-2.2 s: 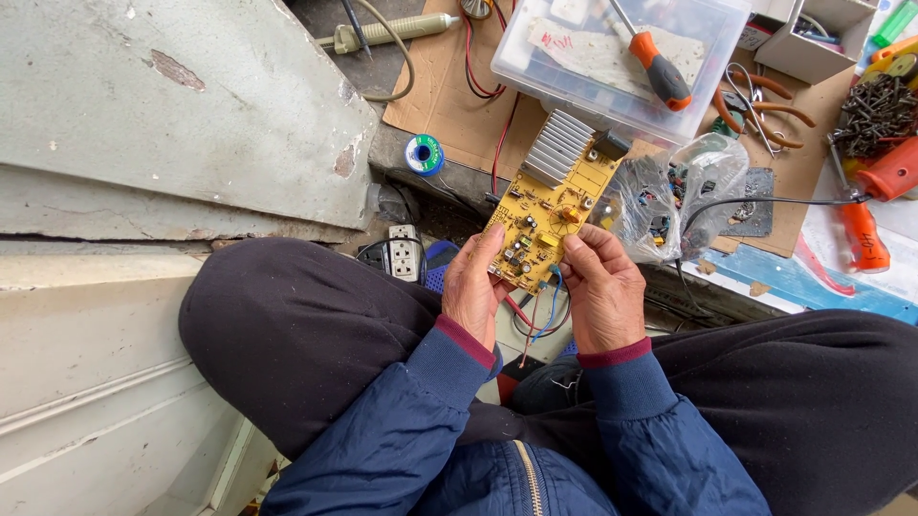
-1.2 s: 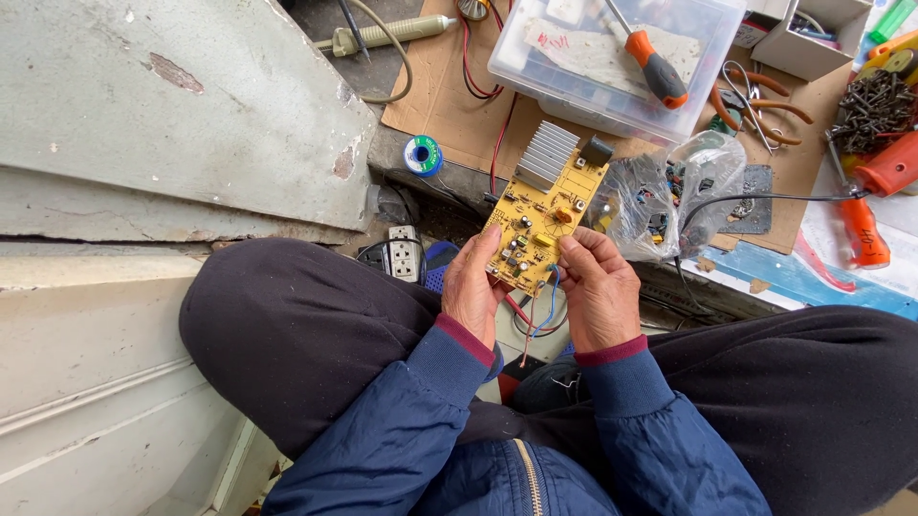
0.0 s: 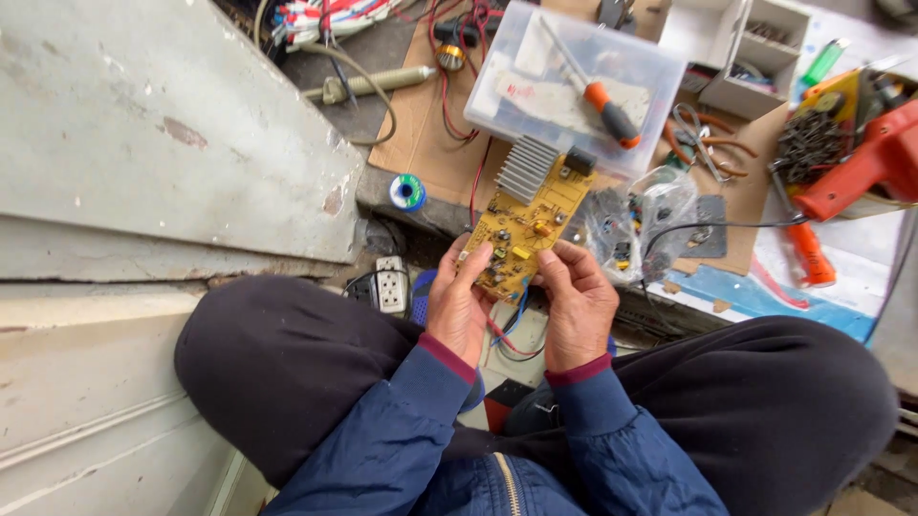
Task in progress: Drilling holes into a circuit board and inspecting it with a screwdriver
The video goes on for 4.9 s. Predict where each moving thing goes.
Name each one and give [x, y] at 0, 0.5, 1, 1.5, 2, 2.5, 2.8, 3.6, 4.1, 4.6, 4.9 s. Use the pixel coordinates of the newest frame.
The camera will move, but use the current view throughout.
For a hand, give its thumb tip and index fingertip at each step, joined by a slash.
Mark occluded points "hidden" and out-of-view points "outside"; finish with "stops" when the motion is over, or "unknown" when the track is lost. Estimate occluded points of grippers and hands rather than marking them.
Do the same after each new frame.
yellow and green circuit board with heatsink: [526, 218] [513, 148] [525, 114] [531, 126] stops
metal awl with loop handle: [696, 138] [696, 138] [696, 138] [696, 138] [717, 130] [740, 123] [754, 118] [559, 188] [554, 182] [542, 179] [540, 180]
left hand: [494, 242]/[474, 228] [484, 163]/[473, 167] [484, 134]/[457, 128] [523, 183]/[498, 137] [520, 180]/[493, 134] [519, 188]/[495, 142] stops
right hand: [547, 253]/[551, 244] [534, 177]/[538, 170] [539, 145]/[542, 138] [534, 156]/[537, 145] [678, 134]/[689, 132] [693, 130]/[696, 129] [735, 119]/[743, 97] [576, 186]/[574, 175] [563, 173]/[560, 158] [556, 174]/[550, 163] [556, 177]/[546, 170]

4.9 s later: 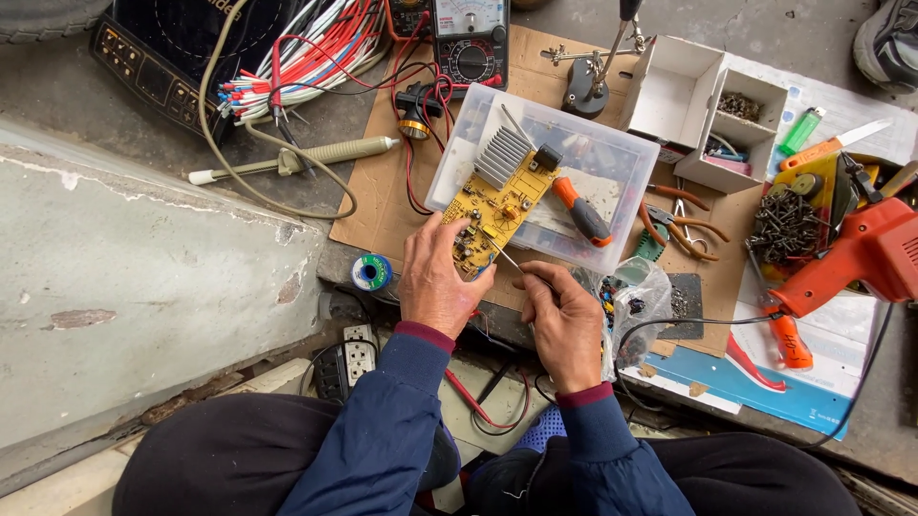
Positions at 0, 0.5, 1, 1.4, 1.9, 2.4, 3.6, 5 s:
yellow and green circuit board with heatsink: [501, 204] [502, 203] [501, 205] [502, 211] [503, 244] [533, 274] [512, 304] [504, 308]
metal awl with loop handle: [516, 265] [514, 263] [520, 265] [524, 275] [522, 305] [471, 318] [392, 337] [393, 326]
left hand: [492, 271]/[467, 223] [492, 271]/[467, 222] [492, 271]/[466, 222] [499, 285]/[472, 242] [492, 341]/[459, 297] [504, 387]/[493, 329] [453, 339]/[455, 328] [427, 344]/[411, 305]
right hand: [531, 277]/[520, 267] [528, 276]/[521, 266] [532, 276]/[525, 266] [532, 273]/[530, 257] [594, 289]/[538, 273] [513, 332]/[498, 294] [538, 344]/[537, 309] [528, 348]/[531, 312]

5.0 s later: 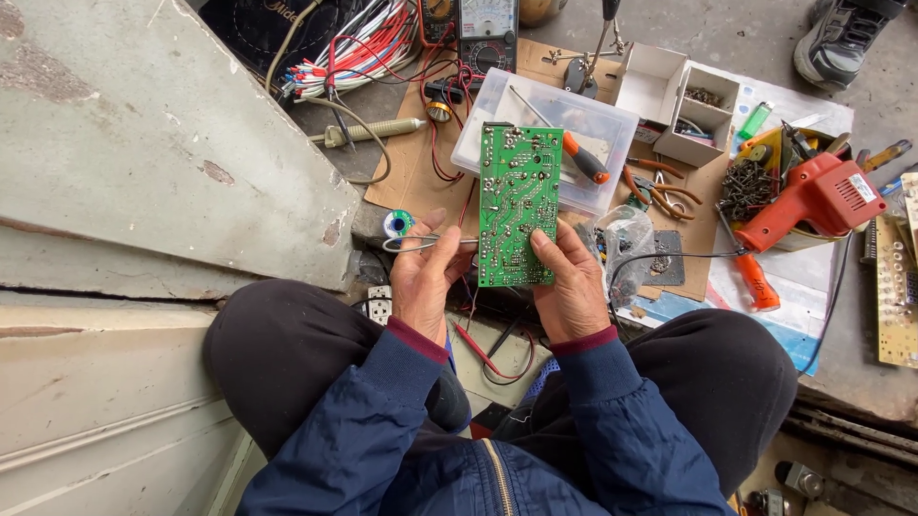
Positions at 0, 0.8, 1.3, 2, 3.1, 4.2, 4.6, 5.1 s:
yellow and green circuit board with heatsink: [518, 206] [557, 205] [592, 228] [588, 231] [567, 221] [529, 207] stops
metal awl with loop handle: [425, 242] [492, 274] [511, 319] [518, 334] [480, 287] [438, 219] [436, 224] [436, 227]
left hand: [458, 233]/[443, 213] [507, 264]/[518, 244] [528, 288]/[532, 286] [525, 294]/[540, 293] [502, 264]/[504, 258] [454, 207]/[486, 209] [463, 211]/[480, 202] [461, 214]/[444, 203]
right hand: [537, 235]/[538, 212] [535, 238]/[536, 211] [567, 255]/[562, 198] [581, 274]/[562, 192] [536, 256]/[539, 214] [535, 233]/[554, 203] [538, 242]/[570, 192] [536, 243]/[567, 195]

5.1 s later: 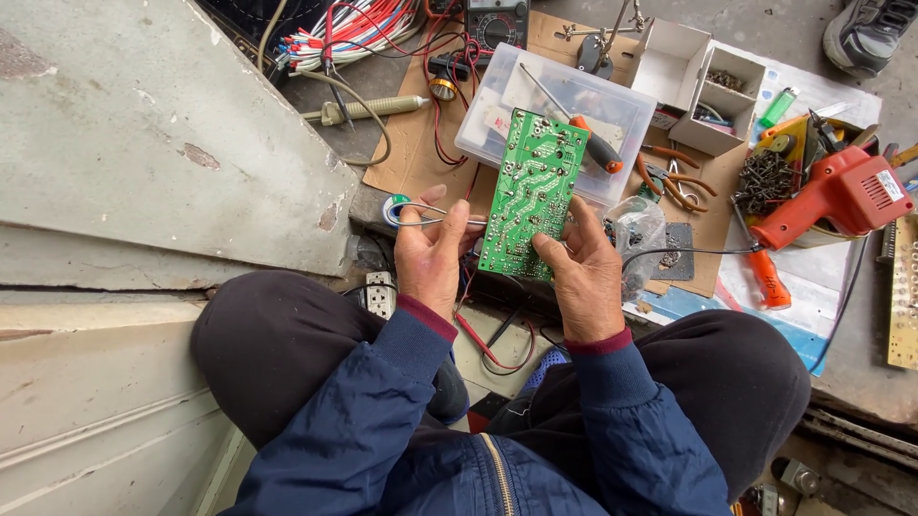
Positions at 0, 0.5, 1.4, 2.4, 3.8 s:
yellow and green circuit board with heatsink: [532, 195] [530, 161] [515, 135] [576, 123] [596, 136]
metal awl with loop handle: [433, 216] [443, 207] [463, 189] [518, 190] [570, 226]
left hand: [460, 203]/[443, 191] [434, 193]/[460, 187] [477, 179]/[482, 174] [531, 183]/[535, 181] [583, 218]/[579, 196]
right hand: [538, 236]/[572, 186] [543, 196]/[570, 139] [549, 149]/[551, 116] [602, 166]/[581, 146] [601, 188]/[585, 152]

